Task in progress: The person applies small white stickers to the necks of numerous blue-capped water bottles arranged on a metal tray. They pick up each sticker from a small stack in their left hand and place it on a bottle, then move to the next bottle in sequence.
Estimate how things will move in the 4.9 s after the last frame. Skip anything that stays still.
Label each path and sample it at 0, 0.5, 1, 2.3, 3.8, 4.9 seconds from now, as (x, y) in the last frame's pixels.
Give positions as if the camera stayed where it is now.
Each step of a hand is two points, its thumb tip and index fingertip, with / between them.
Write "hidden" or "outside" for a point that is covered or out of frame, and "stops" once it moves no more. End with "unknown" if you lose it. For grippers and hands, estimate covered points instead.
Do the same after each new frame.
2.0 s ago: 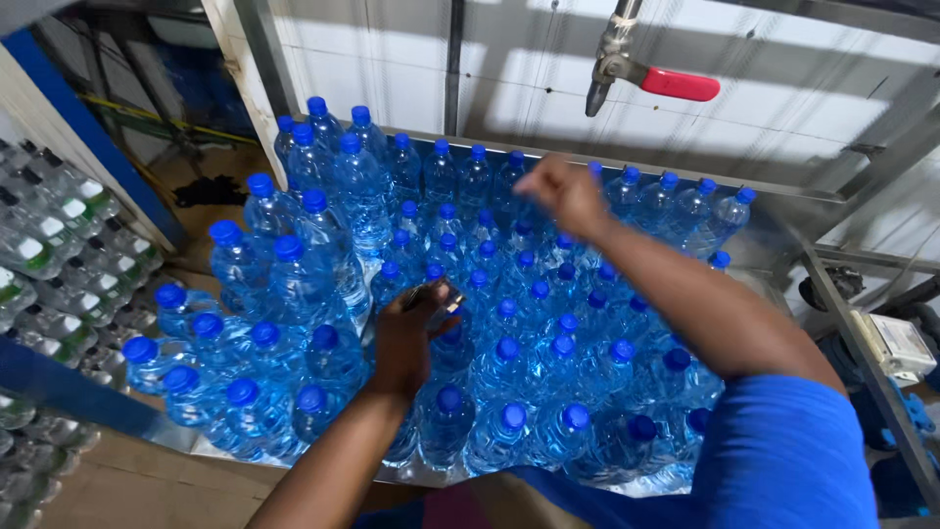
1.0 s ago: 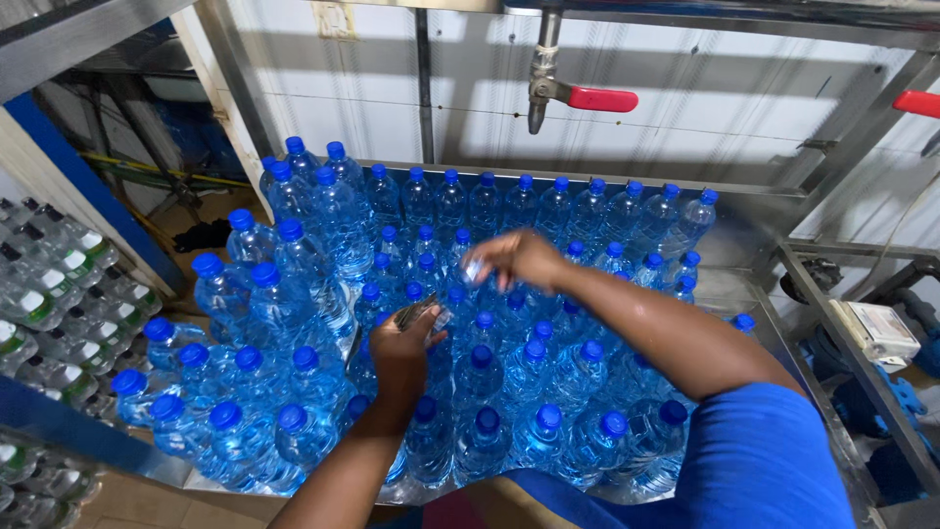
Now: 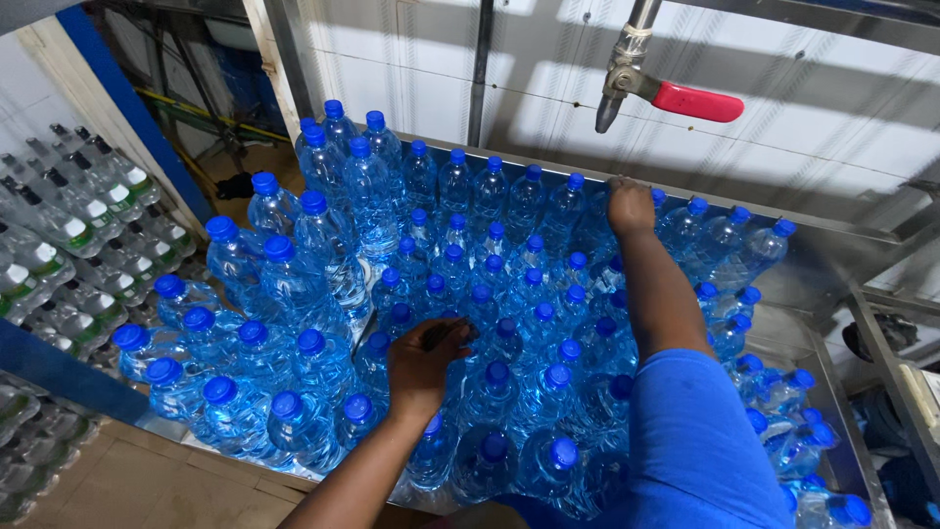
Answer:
stack of small clear-white stickers: (439, 335) (432, 332) (426, 328) (429, 335) (395, 321) (337, 320)
left hand: (469, 337)/(465, 328) (455, 330)/(453, 329) (453, 331)/(447, 334) (460, 332)/(455, 326) (421, 321)/(414, 320) (366, 309)/(361, 312)
right hand: (614, 179)/(609, 177) (494, 262)/(485, 250) (454, 323)/(449, 328) (563, 165)/(572, 161) (471, 245)/(450, 243) (424, 212)/(430, 187)

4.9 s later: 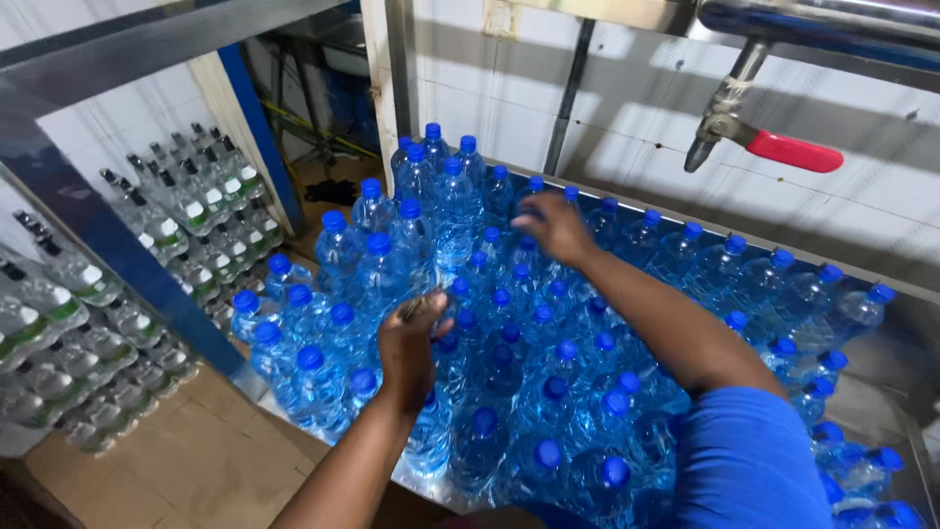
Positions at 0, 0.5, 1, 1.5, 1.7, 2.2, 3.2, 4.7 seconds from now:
stack of small clear-white stickers: (419, 309) (423, 307) (408, 304) (409, 316) (412, 318) (392, 300) (372, 296) (375, 304)
small clear-white sticker: hidden hidden (447, 287) (566, 183) hidden hidden hidden hidden
left hand: (445, 303)/(439, 305) (442, 306)/(432, 305) (428, 309)/(424, 307) (424, 322)/(430, 309) (425, 323)/(433, 315) (409, 296)/(412, 297) (397, 296)/(397, 293) (399, 305)/(397, 302)
right hand: (506, 225)/(514, 204) (443, 306)/(434, 289) (463, 282)/(445, 273) (570, 180)/(559, 176) (565, 171)/(572, 164) (451, 215)/(456, 204) (449, 245)/(434, 239) (391, 302)/(395, 289)

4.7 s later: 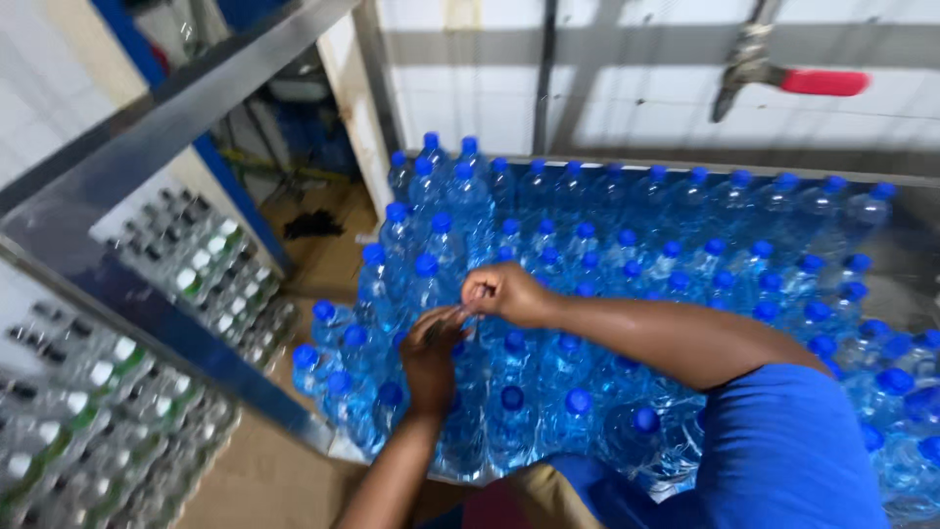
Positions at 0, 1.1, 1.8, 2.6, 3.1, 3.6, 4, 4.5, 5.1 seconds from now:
stack of small clear-white stickers: (439, 325) (438, 332) (440, 337) (440, 337) (443, 332) (452, 322) (532, 369) (517, 399) (473, 354)
small clear-white sticker: (470, 307) (519, 192) hidden hidden hidden hidden hidden hidden hidden
small clear-white sticker: hidden hidden hidden hidden hidden hidden (569, 380) (555, 408) (551, 304)
left hand: (463, 320)/(458, 317) (457, 325)/(464, 328) (460, 327)/(466, 330) (462, 329)/(469, 328) (467, 324)/(467, 320) (472, 319)/(470, 318) (566, 392)/(561, 385) (543, 423)/(544, 412) (496, 353)/(495, 352)
right hand: (455, 319)/(455, 306) (511, 179)/(510, 180) (488, 148)/(489, 138) (519, 170)/(554, 138) (500, 179)/(479, 147) (519, 262)/(522, 242) (558, 398)/(578, 379) (565, 424)/(569, 420) (546, 313)/(540, 308)

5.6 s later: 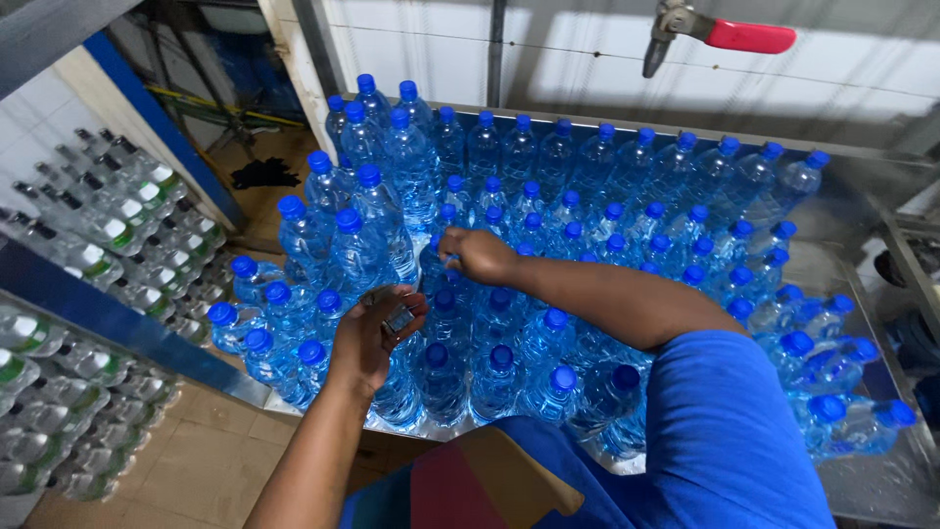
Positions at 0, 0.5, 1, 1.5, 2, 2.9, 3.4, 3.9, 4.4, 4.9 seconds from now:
stack of small clear-white stickers: (395, 314) (395, 285) (393, 276) (380, 276) (361, 283) (363, 272) (385, 266) (376, 274) (363, 281) (359, 274)
small clear-white sticker: hidden hidden hidden hidden hidden (387, 248) (403, 250) (446, 204) hidden hidden
left hand: (397, 295)/(407, 293) (401, 287)/(411, 276) (407, 279)/(406, 265) (400, 279)/(399, 272) (379, 288)/(380, 282) (372, 277)/(377, 270) (394, 267)/(395, 263) (392, 273)/(388, 270) (381, 280)/(382, 279) (374, 274)/(374, 271)
right hand: (437, 273)/(433, 262) (464, 302)/(430, 278) (408, 274)/(407, 270) (438, 250)/(421, 244) (414, 252)/(411, 242) (391, 259)/(390, 243) (401, 251)/(398, 247) (432, 215)/(429, 212) (432, 200)/(432, 201) (404, 214)/(399, 181)

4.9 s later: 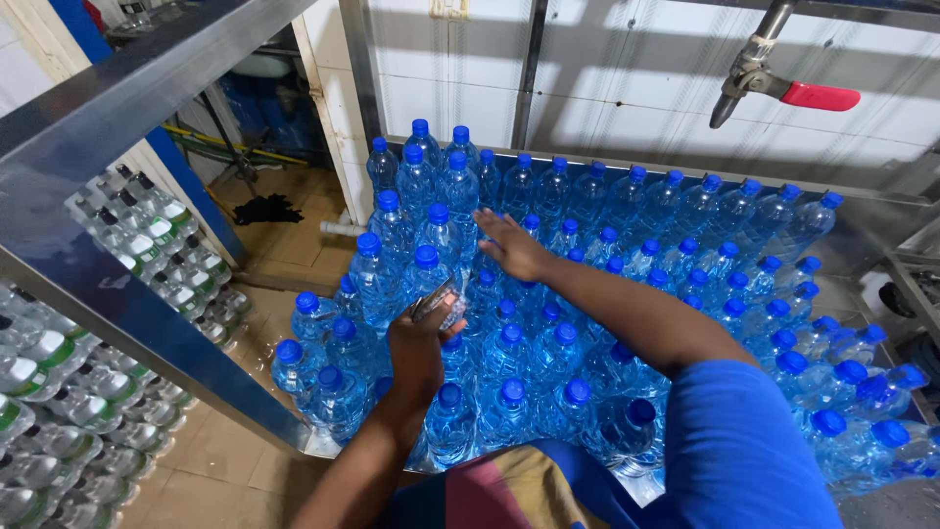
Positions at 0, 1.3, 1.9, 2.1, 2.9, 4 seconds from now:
stack of small clear-white stickers: (436, 306) (470, 319) (476, 321) (474, 324) (463, 312) (462, 310)
left hand: (454, 305)/(448, 303) (490, 317)/(486, 311) (495, 322)/(499, 314) (495, 324)/(498, 317) (482, 315)/(481, 310) (485, 315)/(479, 307)
right hand: (469, 247)/(462, 216) (502, 223)/(499, 221) (472, 222)/(477, 198) (471, 230)/(476, 195) (498, 219)/(485, 199) (517, 296)/(496, 293)

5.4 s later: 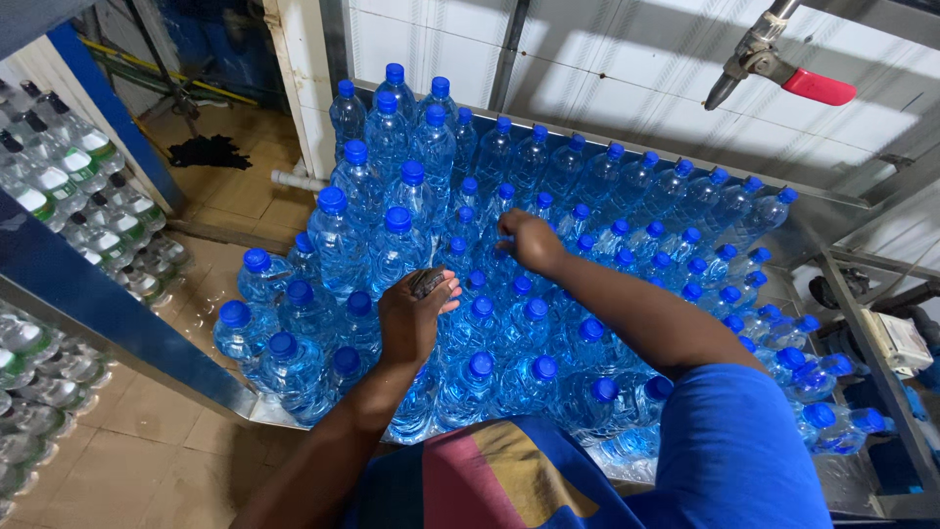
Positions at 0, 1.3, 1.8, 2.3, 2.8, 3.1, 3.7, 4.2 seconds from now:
right hand: (487, 256)/(496, 243) (466, 258)/(462, 260) (485, 248)/(476, 255) (465, 268)/(466, 270) (455, 261)/(459, 265) (464, 255)/(464, 259) (481, 223)/(488, 221) (478, 236)/(481, 246)

